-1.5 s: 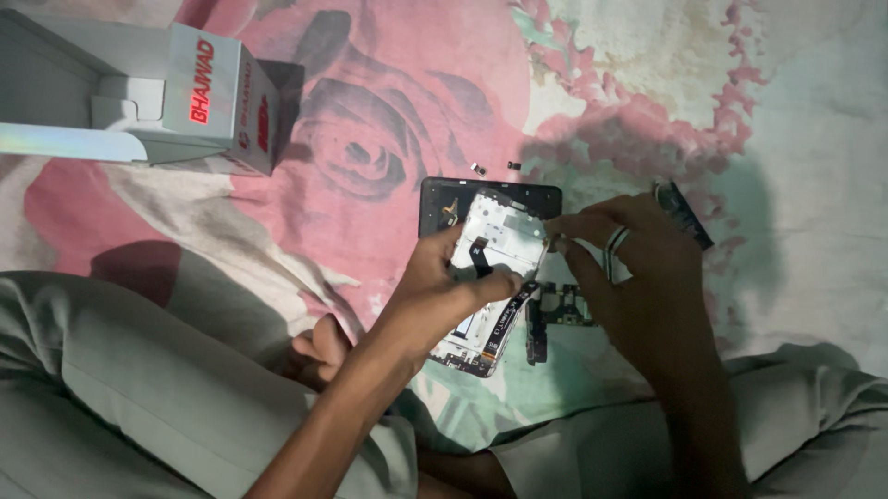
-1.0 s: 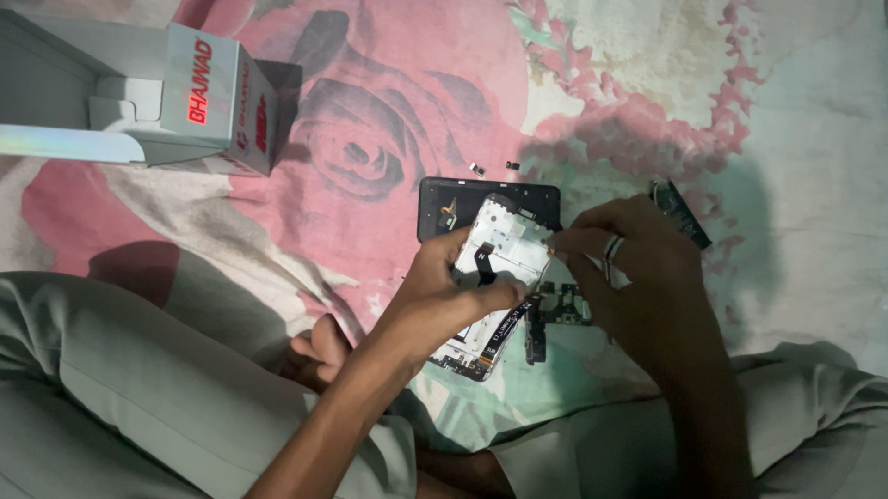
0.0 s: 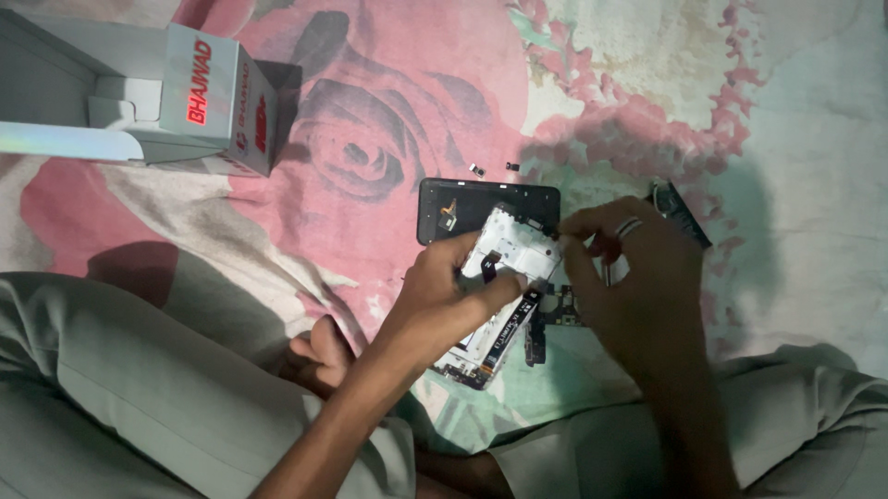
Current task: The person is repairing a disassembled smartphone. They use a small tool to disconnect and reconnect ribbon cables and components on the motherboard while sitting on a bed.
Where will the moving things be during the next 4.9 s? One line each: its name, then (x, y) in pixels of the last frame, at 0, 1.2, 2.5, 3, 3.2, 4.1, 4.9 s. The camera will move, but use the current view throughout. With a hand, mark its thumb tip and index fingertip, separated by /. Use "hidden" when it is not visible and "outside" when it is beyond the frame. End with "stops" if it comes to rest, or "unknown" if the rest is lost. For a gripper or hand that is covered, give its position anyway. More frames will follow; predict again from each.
opened phone chassis with silver interior: (495, 295) (490, 308) (498, 316) (505, 312) (506, 313) (513, 310) (501, 315)
left hand: (516, 285)/(519, 263) (518, 262)/(519, 247) (512, 269)/(515, 259) (520, 284)/(516, 238) (516, 285)/(510, 245) (539, 274)/(529, 240) (531, 280)/(517, 244)
right hand: (568, 243)/(571, 227) (546, 266)/(545, 252) (540, 266)/(546, 254) (565, 269)/(566, 261) (568, 276)/(569, 270) (569, 279)/(570, 273) (556, 282)/(559, 278)

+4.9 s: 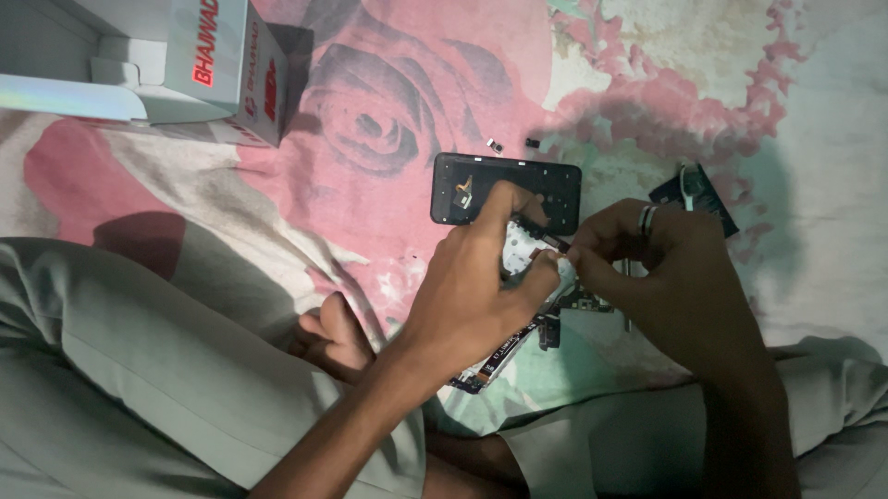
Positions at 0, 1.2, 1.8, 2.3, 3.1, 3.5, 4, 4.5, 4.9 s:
opened phone chassis with silver interior: (512, 305) (512, 302) (507, 299) (501, 301) (491, 306) (480, 306) (486, 305) (475, 303) (479, 314)
left hand: (551, 260)/(533, 213) (555, 248)/(528, 217) (551, 245)/(534, 212) (546, 248)/(527, 226) (533, 262)/(504, 238) (524, 265)/(498, 238) (541, 259)/(508, 236) (527, 262)/(503, 233) (536, 269)/(512, 244)
right hand: (581, 263)/(585, 258) (572, 260)/(569, 236) (558, 256)/(556, 235) (558, 259)/(552, 237) (571, 257)/(554, 241) (567, 256)/(548, 243) (564, 257)/(553, 236) (568, 255)/(557, 236) (566, 264)/(556, 246)

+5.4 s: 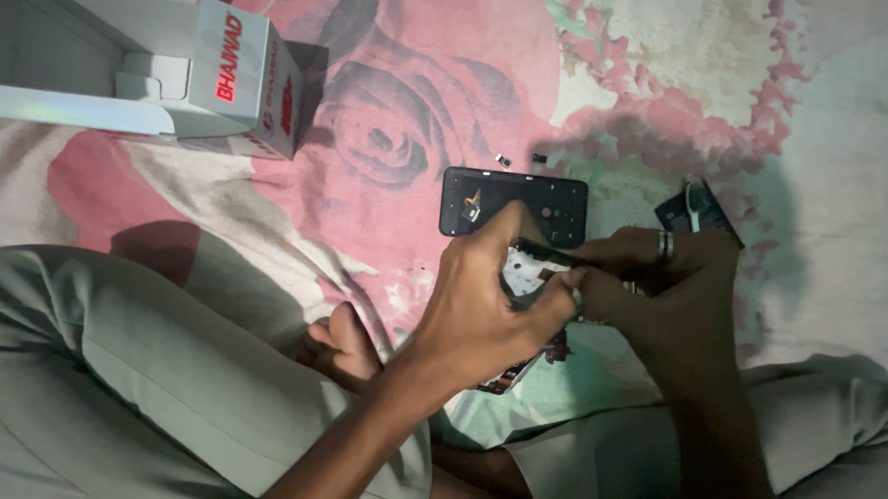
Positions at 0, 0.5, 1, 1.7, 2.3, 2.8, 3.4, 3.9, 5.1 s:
opened phone chassis with silver interior: (522, 317) (517, 323) (515, 330) (510, 336) (506, 322) (509, 322) (525, 338) stops
phone motherboard: (598, 311) (598, 311) (598, 311) (598, 311) (595, 320) (623, 303) (595, 256) (565, 280) (557, 289)
left hand: (568, 277)/(545, 253) (561, 283)/(526, 269) (563, 288)/(524, 276) (537, 263)/(523, 253) (523, 278)/(530, 234) (523, 298)/(532, 248) (547, 323)/(557, 276) (547, 332)/(564, 301) (546, 316)/(556, 294)
right hand: (582, 277)/(580, 259) (576, 280)/(573, 264) (574, 277)/(573, 272) (633, 278)/(626, 265) (602, 338)/(606, 294) (636, 312)/(645, 303) (628, 270)/(641, 251) (596, 282)/(605, 265) (588, 285)/(595, 267)

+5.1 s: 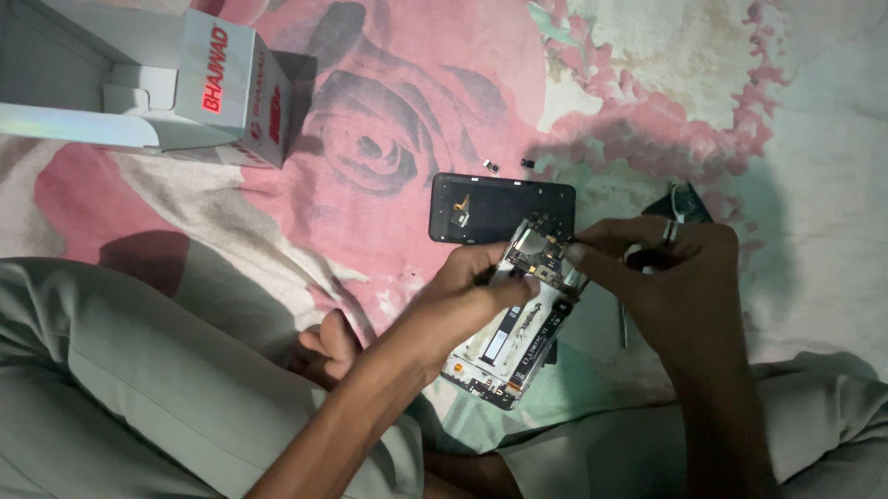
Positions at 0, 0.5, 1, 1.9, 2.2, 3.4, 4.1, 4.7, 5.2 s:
opened phone chassis with silver interior: (515, 315) (516, 316) (516, 313) (516, 317) (515, 317) (489, 262) (480, 257) (480, 260) (484, 264)
phone motherboard: (547, 258) (553, 263) (553, 261) (551, 266) (550, 267) (495, 193) (481, 189) (482, 193) (492, 202)
left hand: (536, 288)/(547, 269) (519, 244)/(544, 263) (524, 245)/(547, 280) (526, 254)/(527, 294) (524, 256)/(526, 294) (448, 201)/(481, 215) (427, 197)/(478, 202) (425, 203)/(476, 215) (432, 210)/(472, 224)
right hand: (579, 255)/(585, 237) (575, 260)/(586, 245) (576, 264)/(585, 239) (581, 262)/(586, 241) (576, 267)/(581, 240) (503, 280)/(555, 172) (495, 286)/(542, 165) (490, 288)/(548, 164) (508, 268)/(556, 160)

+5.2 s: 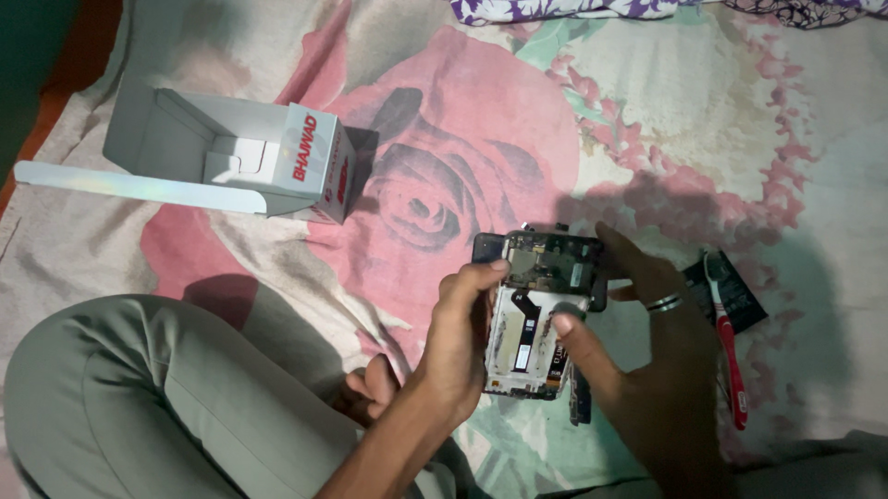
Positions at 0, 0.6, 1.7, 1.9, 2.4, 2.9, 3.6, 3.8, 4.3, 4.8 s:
opened phone chassis with silver interior: (538, 316) (542, 325) (545, 333) (547, 332) (552, 337) (553, 338) (551, 343) (535, 353) (508, 352) (514, 356)
phone motherboard: (549, 263) (560, 276) (565, 284) (568, 285) (573, 289) (575, 290) (573, 296) (559, 301) (528, 304) (535, 310)
left hand: (493, 266)/(526, 279) (508, 272)/(495, 303) (516, 277)/(504, 309) (516, 277)/(518, 305) (518, 277)/(546, 296) (519, 278)/(551, 299) (521, 276)/(522, 307) (513, 286)/(537, 308) (493, 287)/(521, 299) (498, 290)/(521, 308)
right hand: (560, 320)/(604, 229) (573, 316)/(599, 252) (569, 323)/(593, 265) (571, 322)/(596, 263) (577, 327)/(597, 267) (578, 328)/(599, 270) (577, 328)/(603, 276) (565, 336)/(587, 282) (544, 336)/(555, 289) (592, 252)/(588, 235)

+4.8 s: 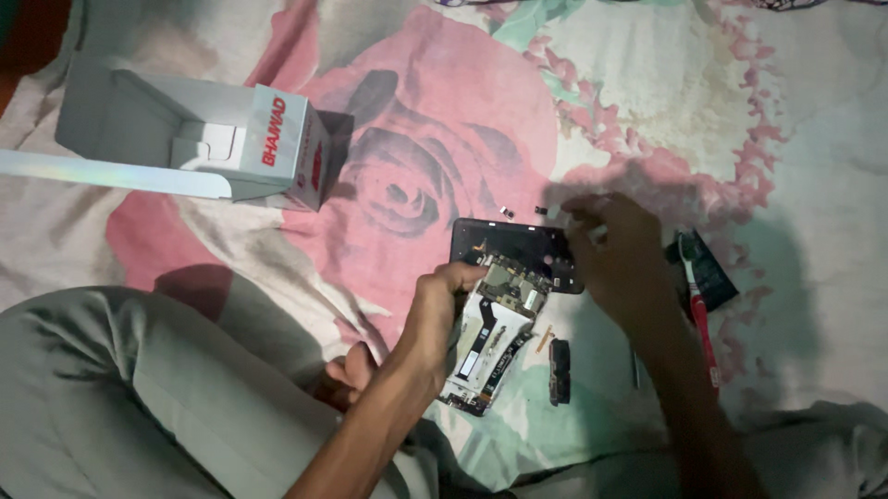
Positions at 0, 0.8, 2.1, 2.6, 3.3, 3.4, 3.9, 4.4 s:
phone motherboard: (513, 287) (518, 298) (498, 281) (512, 282) (513, 284) (514, 286) (506, 281) (509, 229)
left hand: (475, 268)/(499, 286) (482, 280)/(494, 286) (474, 284)/(472, 274) (477, 307)/(466, 264) (484, 304)/(469, 277) (492, 303)/(480, 258) (492, 285)/(477, 262) (491, 259)/(484, 248)
right hand: (571, 226)/(567, 208) (541, 215)/(543, 215) (534, 264)/(533, 265) (550, 262)/(553, 262) (539, 270)/(541, 267) (539, 269)/(541, 266) (539, 270)/(538, 266) (563, 238)/(565, 221)

